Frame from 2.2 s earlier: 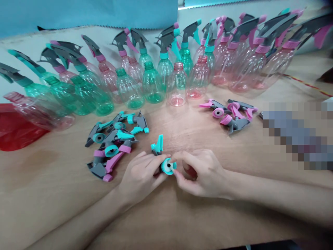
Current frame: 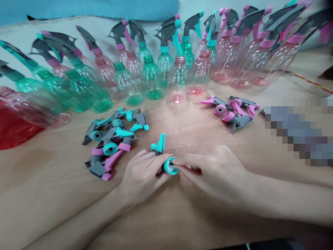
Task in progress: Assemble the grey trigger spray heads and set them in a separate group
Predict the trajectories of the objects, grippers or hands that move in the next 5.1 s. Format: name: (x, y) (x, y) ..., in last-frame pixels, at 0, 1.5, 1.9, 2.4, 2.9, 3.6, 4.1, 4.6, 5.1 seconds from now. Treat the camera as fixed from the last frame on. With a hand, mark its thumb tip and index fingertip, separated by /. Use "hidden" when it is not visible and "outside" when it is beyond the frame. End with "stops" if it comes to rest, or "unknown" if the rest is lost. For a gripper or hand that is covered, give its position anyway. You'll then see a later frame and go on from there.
grey spray head with teal trigger: (165, 156) (167, 158) (170, 160) (172, 160) (176, 157) (242, 126) (241, 138) (247, 136) (247, 136)
grey spray head with teal trigger: (114, 140) (114, 140) (114, 140) (114, 140) (114, 140) (114, 140) (114, 140) (113, 143) (103, 146)
left hand: (174, 167)/(171, 160) (173, 168)/(171, 164) (177, 174)/(175, 163) (176, 174)/(170, 169) (177, 177)/(173, 161) (163, 164)/(168, 165) (171, 169)/(170, 170) (106, 161)/(108, 153) (93, 149)/(97, 149)
right hand: (182, 165)/(182, 170) (183, 175)/(176, 170) (181, 175)/(180, 171) (176, 190)/(168, 160) (177, 180)/(171, 157) (240, 135)/(251, 126) (232, 141)/(229, 132) (157, 181)/(159, 173) (136, 191)/(135, 179)

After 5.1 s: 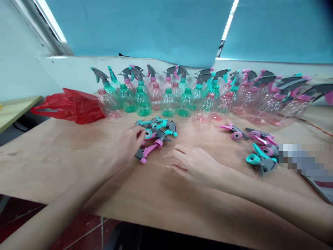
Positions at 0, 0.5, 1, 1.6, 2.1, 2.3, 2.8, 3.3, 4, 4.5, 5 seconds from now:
grey spray head with teal trigger: (146, 136) (194, 155) (199, 153) (204, 148) (203, 151) (202, 150) (202, 149) (203, 147) (203, 147) (203, 150) (202, 153)
left hand: (148, 134)/(146, 135) (191, 150)/(190, 159) (197, 152)/(199, 153) (196, 154)/(202, 149) (196, 150)/(199, 151) (197, 152)/(199, 153) (196, 149)/(198, 153) (192, 146)/(195, 145) (197, 151)/(202, 150) (197, 151)/(200, 151) (198, 155)/(200, 153)
right hand: (171, 168)/(170, 161) (188, 164)/(188, 146) (202, 160)/(202, 149) (203, 154)/(203, 148) (201, 158)/(203, 152) (201, 158)/(202, 152) (202, 156)/(203, 149) (204, 154)/(204, 146) (204, 155)/(203, 146) (202, 158)/(203, 149) (202, 161)/(203, 152)

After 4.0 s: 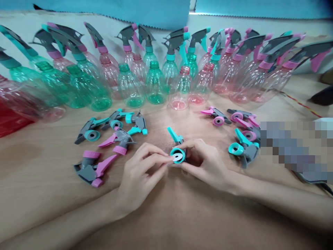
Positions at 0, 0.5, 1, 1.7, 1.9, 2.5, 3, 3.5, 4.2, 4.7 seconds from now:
grey spray head with teal trigger: (178, 149) (178, 153) (178, 158) (178, 160) (178, 160) (179, 156) (178, 158) (178, 159) (178, 158) (177, 163)
left hand: (167, 161)/(174, 161) (168, 162)/(171, 162) (170, 167)/(172, 164) (172, 167)/(173, 165) (173, 168)/(173, 166) (172, 173)/(175, 168) (173, 174)/(178, 167) (172, 174)/(175, 170) (173, 180)/(177, 174) (177, 182)/(177, 177)
right hand: (178, 163)/(177, 151) (176, 170)/(177, 157) (176, 174)/(177, 162) (178, 170)/(177, 163) (177, 169)/(177, 162) (178, 169)/(176, 157) (178, 171)/(177, 161) (178, 172)/(177, 161) (178, 172)/(176, 159) (178, 177)/(175, 164)

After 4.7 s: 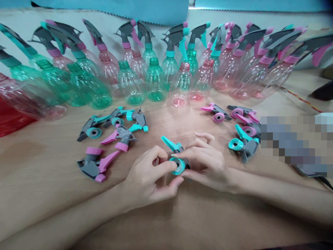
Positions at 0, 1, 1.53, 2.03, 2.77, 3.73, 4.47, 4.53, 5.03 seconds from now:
grey spray head with teal trigger: (177, 158) (178, 158) (179, 155) (228, 128) stops
grey spray head with pink trigger: (95, 165) (95, 165) (95, 165) (95, 165) (103, 172) (102, 187) (174, 160) (175, 160) (170, 153)
left hand: (178, 176)/(177, 171) (178, 181)/(179, 164) (176, 178)/(180, 169) (175, 167)/(182, 167) (118, 171)/(123, 161) (97, 179)/(102, 156) (167, 168)/(170, 158) (168, 168)/(168, 157) (154, 156)/(158, 151)
right hand: (179, 171)/(176, 158) (178, 171)/(177, 158) (180, 165)/(177, 154) (223, 136)/(224, 125) (160, 171)/(158, 171) (94, 184)/(114, 164) (175, 168)/(167, 149) (174, 171)/(166, 148) (159, 164)/(154, 148)

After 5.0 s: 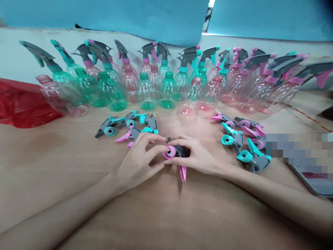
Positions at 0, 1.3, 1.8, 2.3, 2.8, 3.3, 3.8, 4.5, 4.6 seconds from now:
grey spray head with pink trigger: (178, 156) (179, 158) (179, 160) (180, 156) (181, 162) (182, 162) (182, 166) stops
left hand: (165, 156)/(169, 151) (164, 158)/(168, 158) (165, 156)/(168, 160) (154, 154)/(159, 156) (162, 164)/(170, 164) (169, 187)/(171, 167) (171, 197)/(174, 171) (172, 194)/(174, 171) (172, 194)/(174, 171)
right hand: (169, 163)/(165, 149) (168, 168)/(163, 155) (168, 171)/(163, 157) (169, 168)/(167, 153) (168, 177)/(170, 162) (170, 176)/(171, 162) (170, 183)/(171, 166) stops

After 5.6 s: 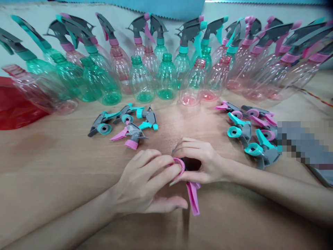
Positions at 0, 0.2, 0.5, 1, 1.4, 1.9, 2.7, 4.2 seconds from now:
grey spray head with pink trigger: (188, 169) (187, 171) (186, 170) (185, 172) (186, 167) (185, 170) (185, 169) (228, 128)
left hand: (189, 209)/(179, 170) (185, 196)/(174, 165) (183, 197)/(175, 172) (177, 184)/(176, 167) (175, 177)/(173, 166) (176, 177)/(177, 172) (173, 175)/(177, 162) (141, 144)/(132, 134)
right hand: (175, 185)/(173, 166) (176, 186)/(174, 168) (175, 185)/(172, 166) (176, 186)/(175, 171) (175, 180)/(173, 162) (176, 178)/(173, 166) (177, 179)/(175, 166) (215, 125)/(217, 118)

